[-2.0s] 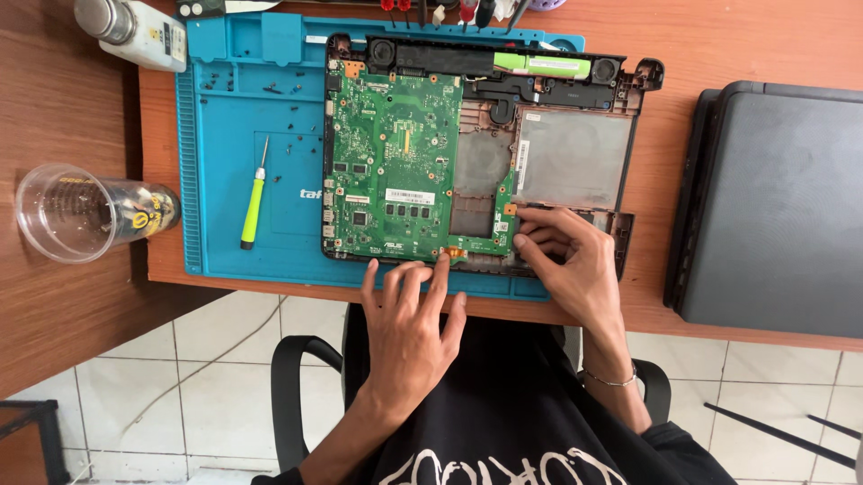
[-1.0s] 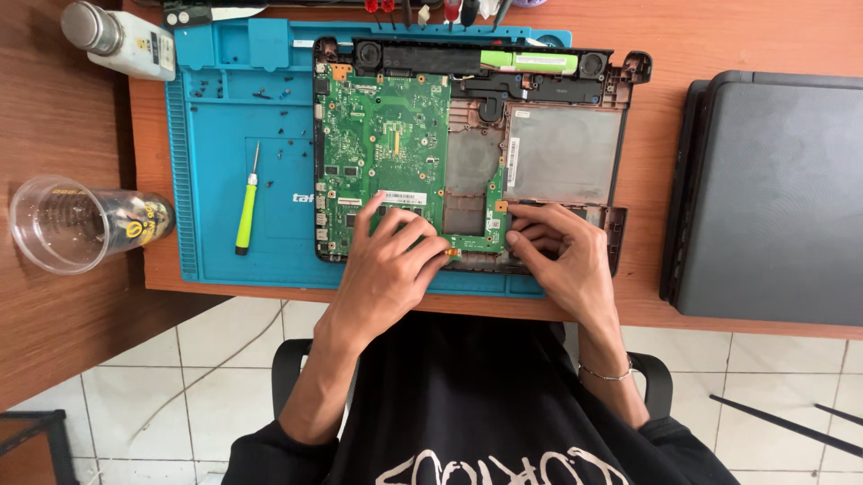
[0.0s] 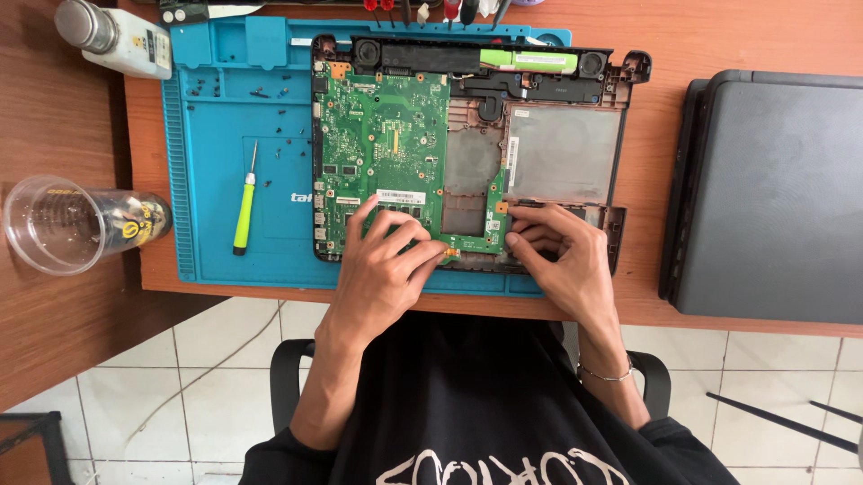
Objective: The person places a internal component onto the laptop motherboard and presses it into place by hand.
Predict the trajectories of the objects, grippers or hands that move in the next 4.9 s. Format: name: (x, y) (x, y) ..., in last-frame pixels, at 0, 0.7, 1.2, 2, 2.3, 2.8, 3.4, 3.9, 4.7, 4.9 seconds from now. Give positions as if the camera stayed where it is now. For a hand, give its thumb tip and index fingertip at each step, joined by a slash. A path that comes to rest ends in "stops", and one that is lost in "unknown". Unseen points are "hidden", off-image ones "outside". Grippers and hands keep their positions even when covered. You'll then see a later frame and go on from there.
left hand: (443, 256)/(443, 247) (430, 268)/(450, 249) (430, 277)/(451, 252) (452, 285)/(449, 252) (460, 292)/(450, 258) (459, 293)/(449, 257) (451, 287)/(448, 255) (464, 291)/(450, 257) stops

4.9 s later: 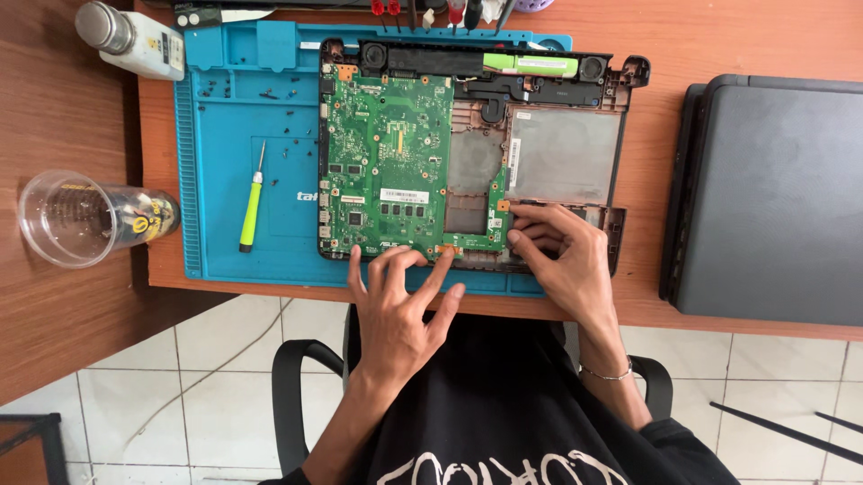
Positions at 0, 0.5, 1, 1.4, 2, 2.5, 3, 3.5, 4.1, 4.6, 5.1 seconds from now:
left hand: (460, 288)/(450, 253) (456, 285)/(444, 250) (454, 284)/(449, 253) (451, 282)/(448, 253) (455, 288)/(450, 256) (448, 285)/(450, 256) (440, 283)/(449, 254) stops

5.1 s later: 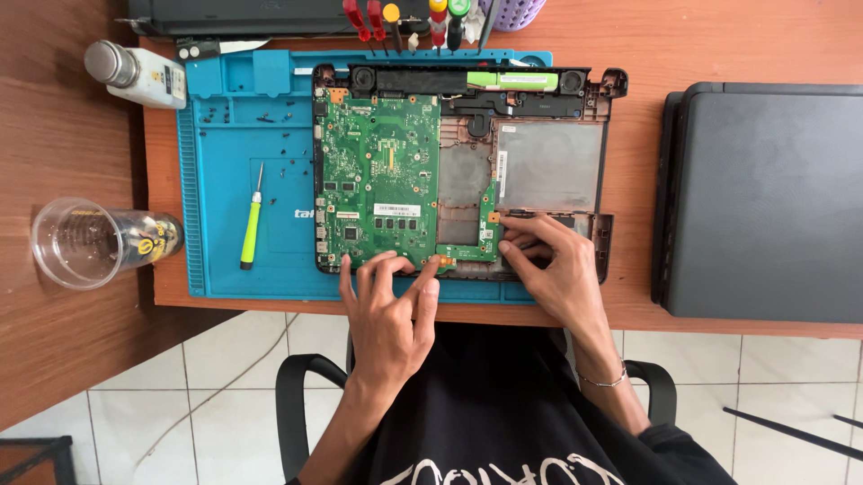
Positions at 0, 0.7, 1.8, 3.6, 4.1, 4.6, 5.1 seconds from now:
right hand: (504, 245)/(502, 215) (500, 249)/(501, 217) (498, 250)/(499, 221) (478, 239)/(490, 185) (475, 239)/(490, 183) (474, 246)/(491, 185) (487, 260)/(495, 210)

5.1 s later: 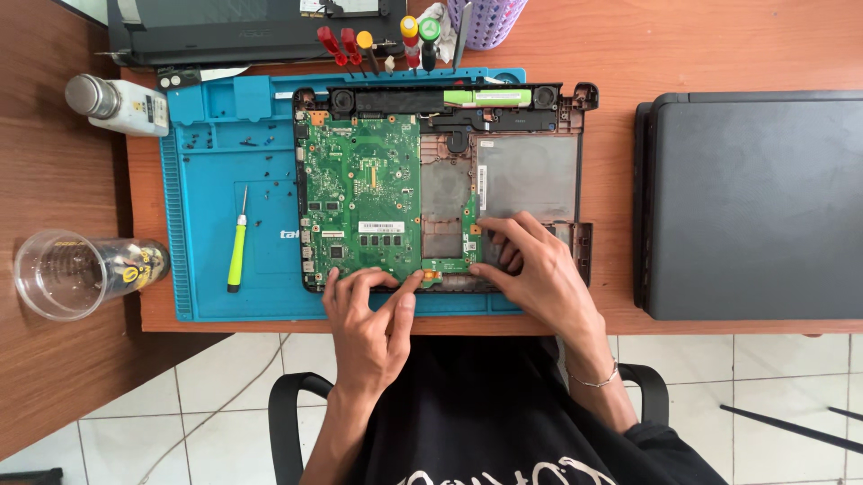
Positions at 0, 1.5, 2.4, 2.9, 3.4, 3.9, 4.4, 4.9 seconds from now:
left hand: (409, 296)/(418, 274) (453, 277)/(457, 259) (474, 238)/(471, 198) (475, 235)/(475, 205) (466, 236)/(476, 205) (466, 254)/(469, 212) (467, 263)/(469, 215) (467, 249)/(472, 211)
right hand: (473, 269)/(477, 220) (483, 273)/(487, 239) (484, 272)/(489, 240) (484, 273)/(489, 242) (482, 272)/(484, 235) stops

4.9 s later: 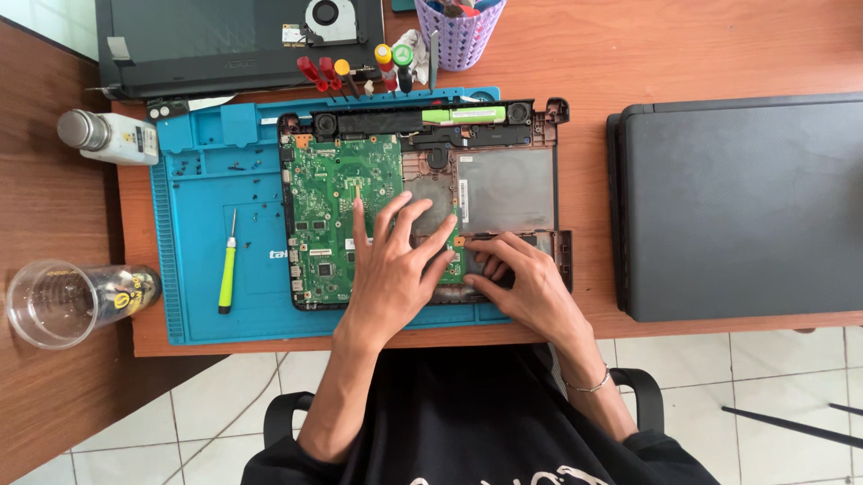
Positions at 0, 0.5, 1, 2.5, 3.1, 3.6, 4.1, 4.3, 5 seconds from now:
left hand: (453, 257)/(454, 220) (454, 255)/(461, 220) (458, 260)/(464, 225) (459, 239)/(462, 208) (466, 241)/(462, 209) (460, 265)/(465, 231) (458, 264)/(464, 234) (458, 261)/(464, 229) (462, 245)/(463, 208)

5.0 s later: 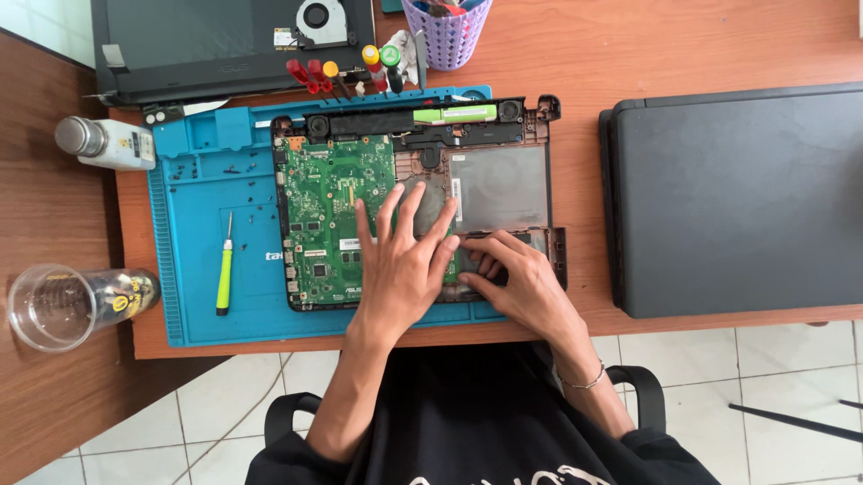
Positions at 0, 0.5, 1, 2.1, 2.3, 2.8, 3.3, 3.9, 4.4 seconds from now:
left hand: (456, 241)/(456, 205) (459, 249)/(454, 212) (452, 244)/(453, 199) (449, 286)/(449, 236) (449, 289)/(451, 239) (448, 304)/(451, 261) (449, 291)/(452, 248) (450, 296)/(453, 255) (457, 315)/(460, 269)

